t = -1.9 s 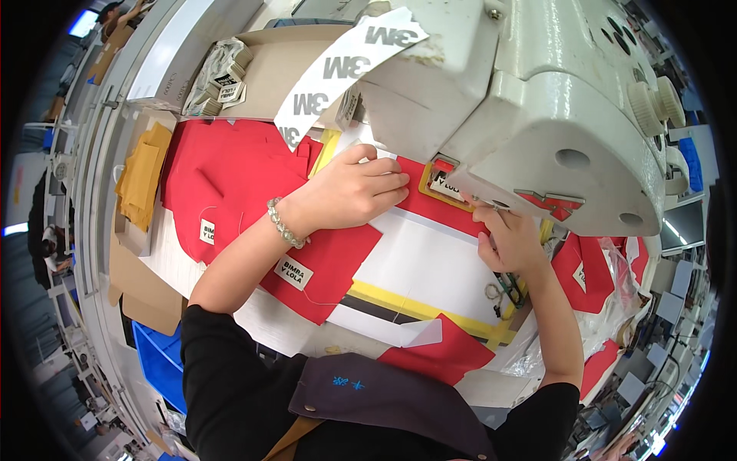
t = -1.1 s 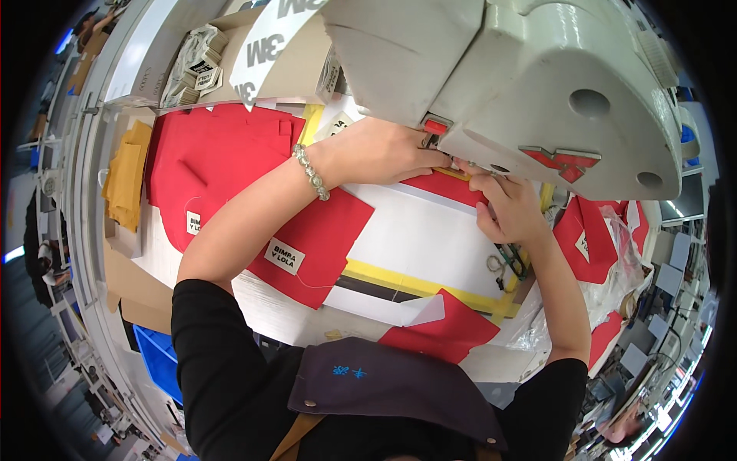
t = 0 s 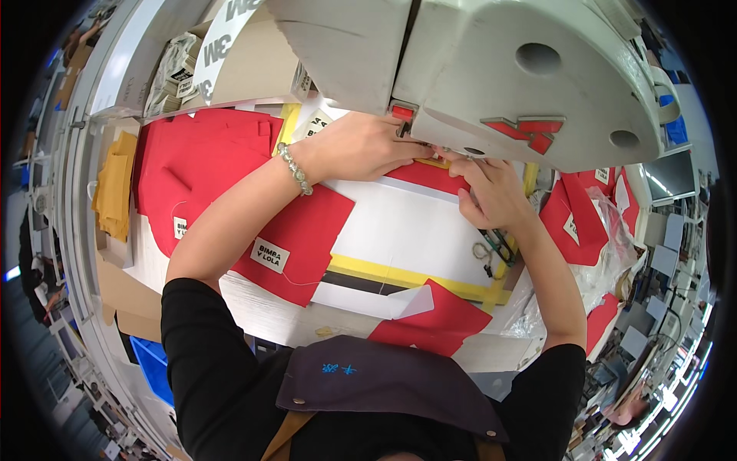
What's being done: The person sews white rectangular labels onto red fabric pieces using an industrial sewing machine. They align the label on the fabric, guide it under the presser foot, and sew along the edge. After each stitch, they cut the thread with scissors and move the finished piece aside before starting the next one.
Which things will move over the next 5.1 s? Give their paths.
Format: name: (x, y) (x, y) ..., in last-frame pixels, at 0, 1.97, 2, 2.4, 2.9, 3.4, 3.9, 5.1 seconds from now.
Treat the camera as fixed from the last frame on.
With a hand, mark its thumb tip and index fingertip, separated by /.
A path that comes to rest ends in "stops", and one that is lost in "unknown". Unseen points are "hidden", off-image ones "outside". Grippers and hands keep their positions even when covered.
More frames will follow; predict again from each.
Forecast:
red fabric piece: (424, 175) (426, 175) (426, 175) (427, 175) (426, 175) (423, 174) (423, 174) (420, 154)
left hand: (406, 163)/(420, 153) (406, 164)/(423, 153) (406, 164)/(423, 153) (408, 166)/(430, 156) (407, 165)/(431, 156) (405, 159)/(424, 148) (393, 160)/(416, 149) (390, 142)/(391, 130)
right hand: (467, 190)/(455, 175) (466, 193)/(456, 173) (466, 192)/(456, 173) (468, 191)/(458, 172) (467, 186)/(455, 171) (465, 188)/(450, 171) (465, 188)/(452, 171) (472, 173)/(460, 159)

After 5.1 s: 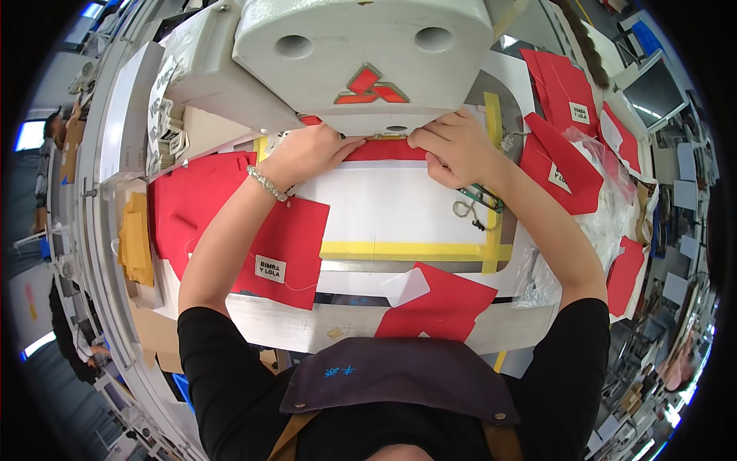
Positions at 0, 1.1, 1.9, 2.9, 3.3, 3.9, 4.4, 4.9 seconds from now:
red fabric piece: (383, 150) (414, 163) (415, 161) (405, 191) (405, 191) (402, 190) (372, 224) (332, 230)
white BIMBA Y LOLA label: hidden (405, 140) (406, 141) (403, 206) (402, 205) (410, 208) (387, 236) (359, 253)
black thread snips: (480, 196) (480, 196) (480, 196) (490, 210) (500, 217) (505, 183) (404, 173) (425, 171)
left hand: (357, 147)/(357, 136) (357, 185)/(374, 170) (371, 178)/(380, 163) (357, 247)/(379, 230) (343, 242)/(364, 221) (378, 257)/(389, 243) (385, 302)/(404, 288) (329, 273)/(333, 264)
right hand: (435, 153)/(416, 143) (457, 184)/(452, 169) (464, 171)/(460, 163) (493, 235)/(506, 211) (505, 228)/(509, 218) (503, 194)/(503, 158) (436, 177)/(411, 159) (443, 178)/(435, 159)

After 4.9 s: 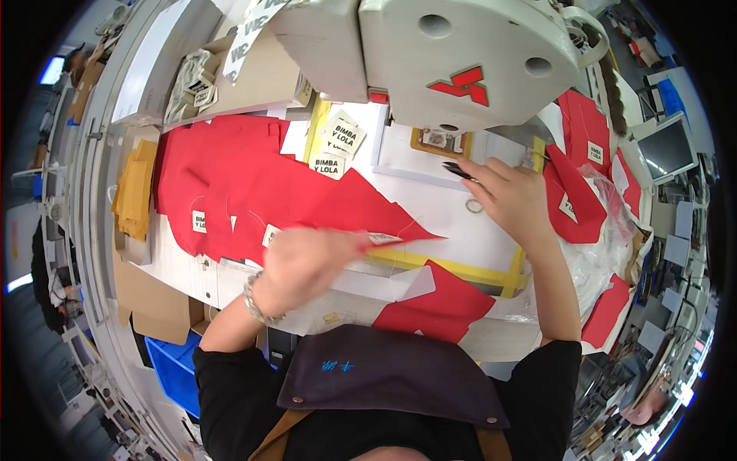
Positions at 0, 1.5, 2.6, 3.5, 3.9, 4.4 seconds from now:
red fabric piece: (351, 213) (280, 196) stops
white BIMBA Y LOLA label: (382, 239) (280, 224) stops
black thread snips: (463, 173) (529, 230) (529, 230) (529, 230) (529, 230) (519, 238)
red fabric piece: (440, 303) (425, 311) (440, 303) (440, 303) (440, 303) (440, 314)
thin white backing patch: (415, 282) (403, 283) (436, 182) hidden hidden (440, 138)
left hand: (349, 253)/(357, 244) (382, 297)/(391, 291) (414, 201)/(427, 170) (452, 200)/(454, 147) (445, 188)/(455, 151) (439, 290)/(458, 275)
right hand: (468, 185)/(465, 166) (432, 304)/(433, 282) (445, 206)/(446, 173) (449, 202)/(447, 170) (468, 210)/(472, 181) (512, 242)/(522, 220)

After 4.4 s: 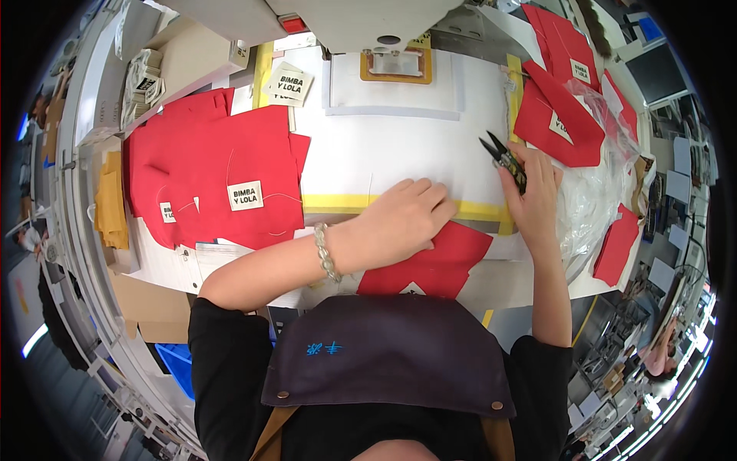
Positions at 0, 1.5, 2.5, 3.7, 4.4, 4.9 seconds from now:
red fabric piece: (432, 263) (422, 159) (471, 156) (511, 128) (459, 88) (405, 85)
left hand: (428, 236)/(446, 216) (424, 168)/(423, 163) (436, 209)/(430, 169) (439, 165)/(454, 152) (387, 124)/(404, 105) (356, 107)/(360, 90)
right hand: (503, 173)/(511, 147) (461, 165)/(478, 157) (521, 159)/(513, 134) (529, 164)/(548, 110) (481, 104)/(492, 50) (457, 126)/(445, 99)

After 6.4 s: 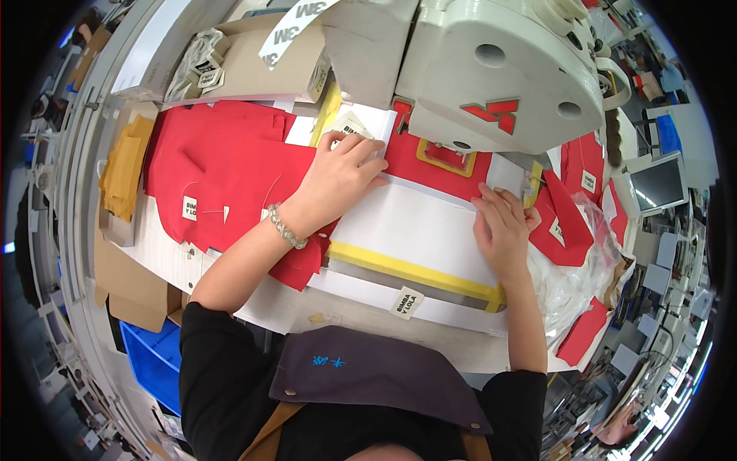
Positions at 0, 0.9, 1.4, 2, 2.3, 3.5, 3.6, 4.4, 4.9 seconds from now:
red fabric piece: (435, 167) (450, 170) (450, 170) (446, 172) stops
white BIMBA Y LOLA label: (407, 303) (407, 303) (407, 303) (407, 303) (408, 299) (420, 192) (416, 193) (446, 156) (443, 156)
left hand: (379, 181)/(381, 166) (365, 182)/(376, 174) (366, 181)/(376, 173) (390, 276)/(406, 268) (385, 317)/(401, 314) (427, 206)/(423, 202) (427, 204)/(425, 200) (421, 199)/(428, 172) (416, 204)/(436, 164)
right hand: (482, 214)/(479, 200) (489, 214)/(481, 205) (488, 220)/(479, 206) (474, 251)/(466, 234) (454, 274)/(449, 259) (444, 202)/(442, 184) (446, 196)/(445, 179) (460, 160)/(456, 154) (453, 156)/(453, 162)

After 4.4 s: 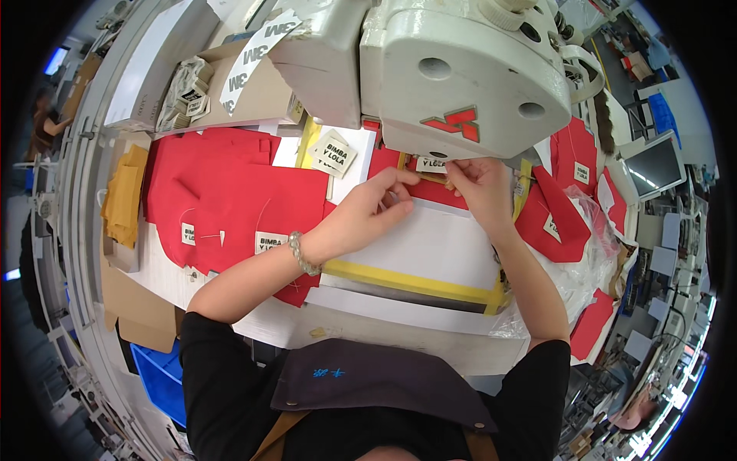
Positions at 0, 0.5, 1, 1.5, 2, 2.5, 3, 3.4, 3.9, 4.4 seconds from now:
red fabric piece: (428, 187) (430, 187) (421, 186) (422, 186) (434, 185) (417, 183) (409, 183) (432, 184) (442, 175) (443, 177)
left hand: (410, 210)/(415, 181) (406, 214)/(422, 173) (398, 209)/(414, 165) (403, 206)/(416, 165) (413, 221)/(420, 177) (406, 207)/(398, 152) (406, 205)/(393, 148) (397, 203)/(384, 148) (387, 201)/(373, 150) (384, 200)/(376, 145)
right hand: (447, 167)/(443, 161) (440, 162)/(441, 168) (451, 185)/(450, 171) (443, 202)/(438, 176) (435, 203)/(431, 172) (428, 199)/(417, 169) (422, 199)/(416, 168) (605, 164)/(610, 161) (621, 165)/(645, 181) (616, 185)/(635, 196)

